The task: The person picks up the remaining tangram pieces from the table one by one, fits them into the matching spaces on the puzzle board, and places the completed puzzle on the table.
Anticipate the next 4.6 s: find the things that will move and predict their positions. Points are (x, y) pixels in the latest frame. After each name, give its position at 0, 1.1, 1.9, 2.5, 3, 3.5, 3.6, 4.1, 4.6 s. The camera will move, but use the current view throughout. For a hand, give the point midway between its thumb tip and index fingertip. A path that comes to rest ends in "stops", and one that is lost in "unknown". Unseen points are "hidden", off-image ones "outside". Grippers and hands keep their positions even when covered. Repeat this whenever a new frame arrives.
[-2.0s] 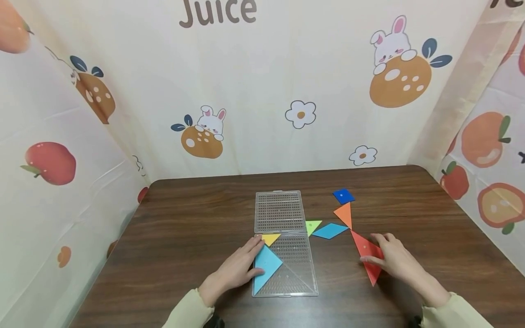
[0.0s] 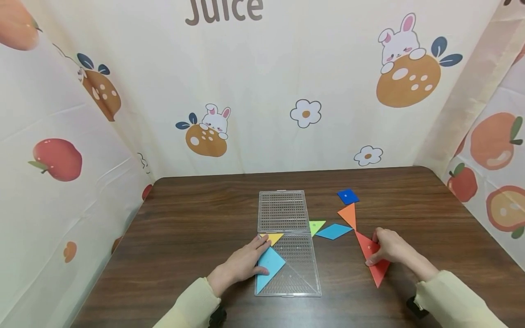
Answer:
large red triangle tangram piece: (373, 256) (377, 257) (382, 250) (375, 237) (364, 233) (357, 246) (355, 249) (365, 252) (365, 252)
right hand: (373, 255) (380, 251) (384, 242) (379, 235) (371, 238) (366, 254) (366, 258) (364, 267) (364, 263)

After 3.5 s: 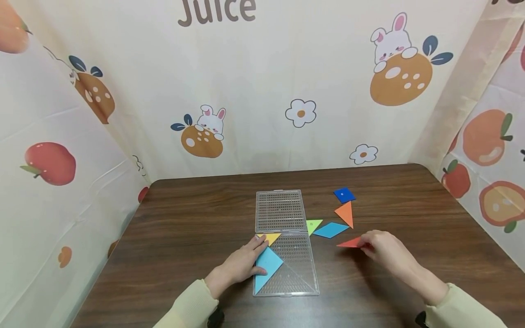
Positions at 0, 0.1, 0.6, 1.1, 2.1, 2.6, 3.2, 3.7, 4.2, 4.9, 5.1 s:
large red triangle tangram piece: (354, 243) (353, 246) (362, 249) (362, 250) (361, 253) (361, 256) (360, 257) (358, 256) (354, 260) stops
right hand: (363, 252) (363, 255) (361, 264) (361, 261) (362, 260) (361, 264) (362, 257) (359, 260) (353, 261) (356, 271) (356, 273)

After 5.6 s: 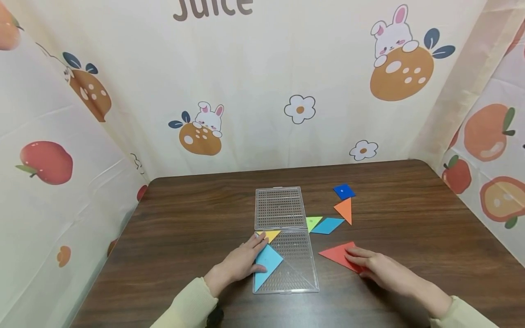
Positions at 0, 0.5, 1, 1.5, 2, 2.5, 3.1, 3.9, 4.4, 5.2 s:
large red triangle tangram piece: (345, 257) (344, 258) (346, 258) (347, 258) (346, 258) (347, 259) (348, 258) (351, 256) (350, 255) (333, 257)
right hand: (354, 267) (353, 264) (352, 259) (352, 255) (354, 259) (355, 261) (358, 260) (364, 256) (362, 254) (344, 255)

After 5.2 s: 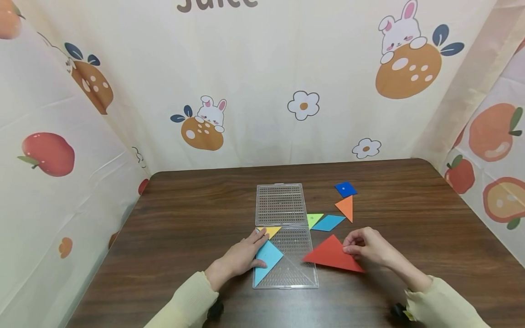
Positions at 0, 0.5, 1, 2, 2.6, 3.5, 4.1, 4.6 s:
large red triangle tangram piece: (334, 255) (318, 256) (303, 261) (286, 272) (285, 275) stops
right hand: (344, 253) (329, 253) (313, 257) (296, 266) (295, 268) (295, 270) stops

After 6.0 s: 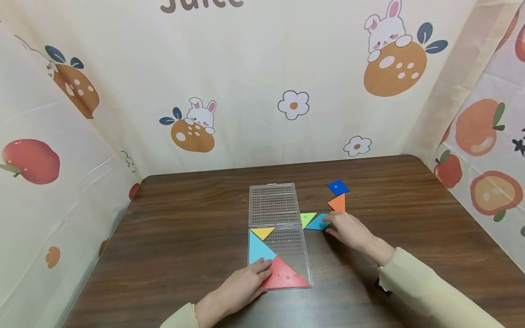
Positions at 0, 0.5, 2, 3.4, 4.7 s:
teal blue parallelogram tangram piece: (320, 221) (319, 222) (316, 222) (324, 222) (312, 238)
right hand: (325, 229) (321, 229) (324, 232) (326, 217) (315, 230)

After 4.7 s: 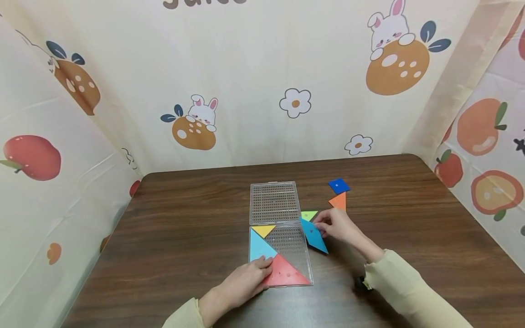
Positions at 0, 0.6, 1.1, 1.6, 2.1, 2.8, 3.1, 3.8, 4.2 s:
teal blue parallelogram tangram piece: (313, 236) (305, 244) (300, 249) (299, 253) (301, 258) stops
right hand: (316, 228) (309, 236) (305, 242) (304, 247) (305, 252) (305, 256) (305, 256) (304, 257) (302, 262)

